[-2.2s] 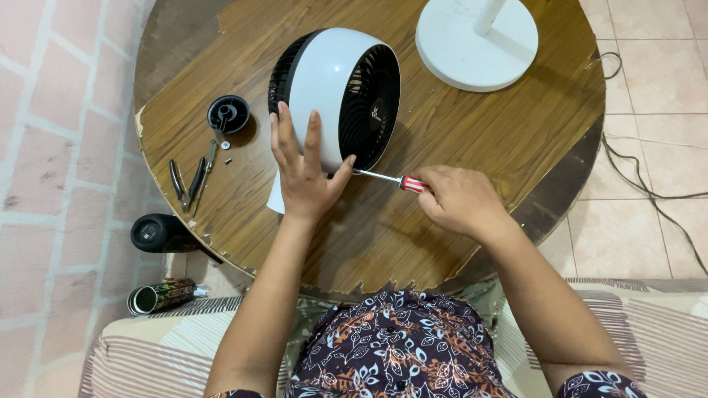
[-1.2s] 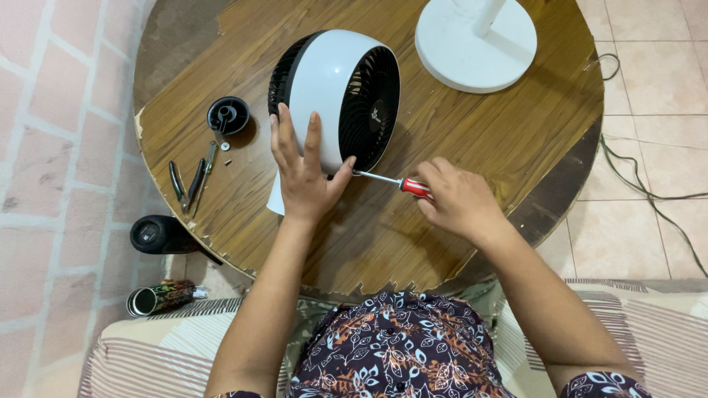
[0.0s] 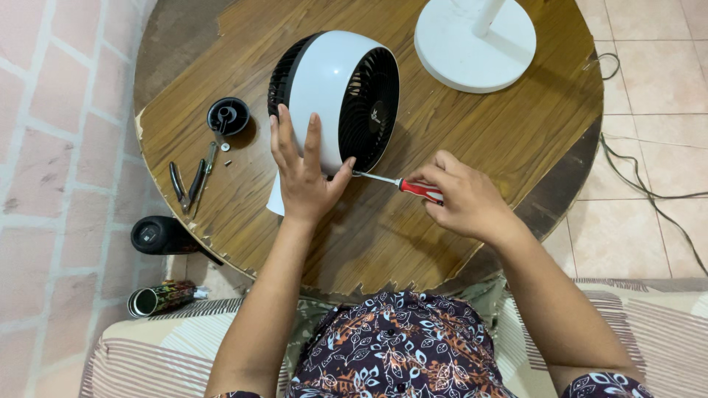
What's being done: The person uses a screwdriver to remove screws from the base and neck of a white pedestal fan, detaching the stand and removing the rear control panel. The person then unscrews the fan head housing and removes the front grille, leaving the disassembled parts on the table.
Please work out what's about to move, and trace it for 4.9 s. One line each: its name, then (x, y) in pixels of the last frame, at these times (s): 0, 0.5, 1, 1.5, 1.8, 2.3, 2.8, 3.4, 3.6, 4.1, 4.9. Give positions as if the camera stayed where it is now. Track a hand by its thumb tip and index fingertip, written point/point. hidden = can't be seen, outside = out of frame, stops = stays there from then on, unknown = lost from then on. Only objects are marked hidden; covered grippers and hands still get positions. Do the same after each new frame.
white fan head with black grille: (334, 104) (334, 104) (333, 104) (333, 104) (333, 104) (333, 102) (341, 105) (357, 103) stops
red and white striped screwdriver: (413, 188) (413, 189) (412, 189) (412, 186) (412, 187) (421, 187) (422, 193) (420, 192) (418, 193) (420, 198) (480, 173)
left hand: (353, 160)/(315, 116) (353, 161)/(315, 116) (352, 161)/(314, 116) (351, 161)/(314, 116) (352, 161)/(314, 116) (351, 158)/(313, 114) (331, 151)/(286, 106) (344, 160)/(319, 129) (342, 166)/(340, 154) (355, 171)/(349, 169) (432, 196)/(419, 198)
right hand: (430, 203)/(416, 183) (428, 202)/(417, 182) (423, 196)/(417, 180) (431, 200)/(419, 182) (428, 192)/(413, 186) (436, 200)/(426, 181) (429, 209)/(426, 189) (424, 208)/(424, 188) (422, 208)/(421, 188) (428, 213)/(425, 194) (480, 187)/(487, 174)

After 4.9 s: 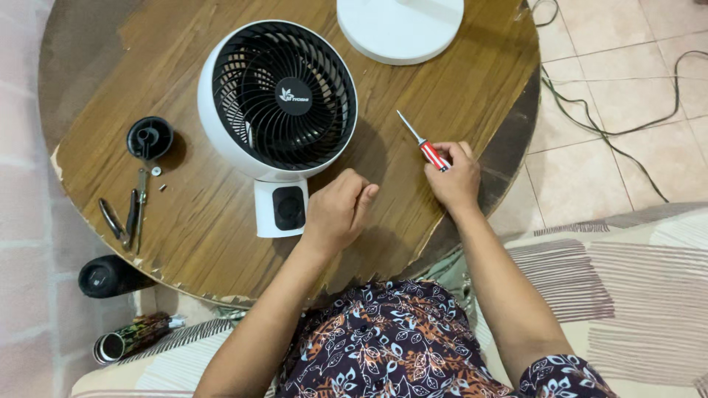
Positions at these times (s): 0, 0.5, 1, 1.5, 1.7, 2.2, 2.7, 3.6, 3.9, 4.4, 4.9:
white fan head with black grille: (278, 103) (278, 103) (278, 103) (278, 103) (278, 103) (278, 103) (278, 103) (278, 103) (280, 112) (310, 135) (329, 153)
small dark screw: hidden hidden hidden (253, 208) (210, 206) hidden hidden (172, 190) stops
left hand: (375, 189)/(363, 193) (395, 193)/(378, 189) (359, 205)/(354, 199) (245, 217)/(245, 206) (195, 218)/(197, 208) (169, 201)/(158, 200) (167, 188)/(155, 188) (252, 174)/(203, 152) (298, 169)/(218, 147) (299, 190)/(237, 149) (310, 203)/(259, 154)
right hand: (433, 164)/(436, 149) (422, 156)/(434, 142) (391, 171)/(399, 157) (254, 222)/(233, 212) (225, 230)/(199, 215) (230, 227)/(211, 204) (229, 226)/(209, 204) (315, 179)/(307, 169) (343, 142)/(357, 99) (345, 151)/(373, 109) (316, 183)/(303, 170)

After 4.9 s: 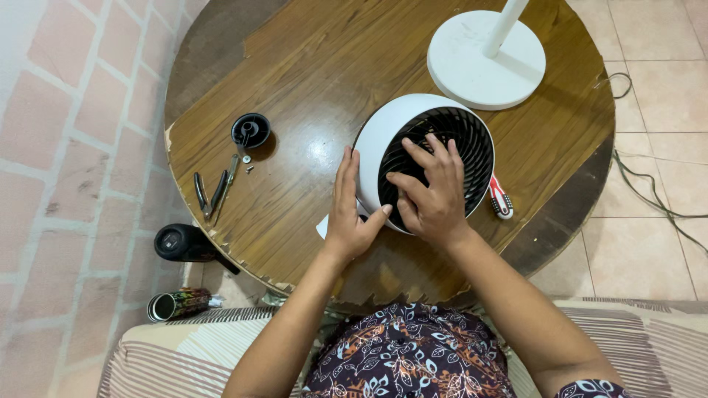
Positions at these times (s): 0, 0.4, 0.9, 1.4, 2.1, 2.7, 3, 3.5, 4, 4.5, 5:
white fan head with black grille: (424, 164) (426, 162) (425, 163) (419, 156) (404, 150) (404, 150) (404, 150) (404, 150) (404, 150) (404, 150) (409, 146)
thin clear-handled screwdriver: (229, 181) (229, 181) (229, 181) (229, 181) (229, 181) (222, 181) (222, 182) (219, 177) (354, 164) (404, 189) (413, 192)
left hand: (387, 207)/(354, 152) (375, 192)/(358, 152) (375, 192)/(358, 152) (360, 180)/(345, 148) (224, 212)/(218, 208) (233, 208)/(226, 217) (233, 208)/(229, 215) (235, 206)/(236, 207) (322, 202)/(320, 196) (364, 192)/(358, 182) (370, 179)/(346, 140)
right hand: (400, 189)/(393, 175) (389, 195)/(392, 178) (390, 203)/(391, 187) (378, 205)/(384, 170) (293, 236)/(282, 218) (296, 239)/(286, 222) (297, 236)/(287, 221) (299, 233)/(285, 221) (355, 210)/(338, 201) (421, 195)/(399, 182) (425, 201)/(407, 185)

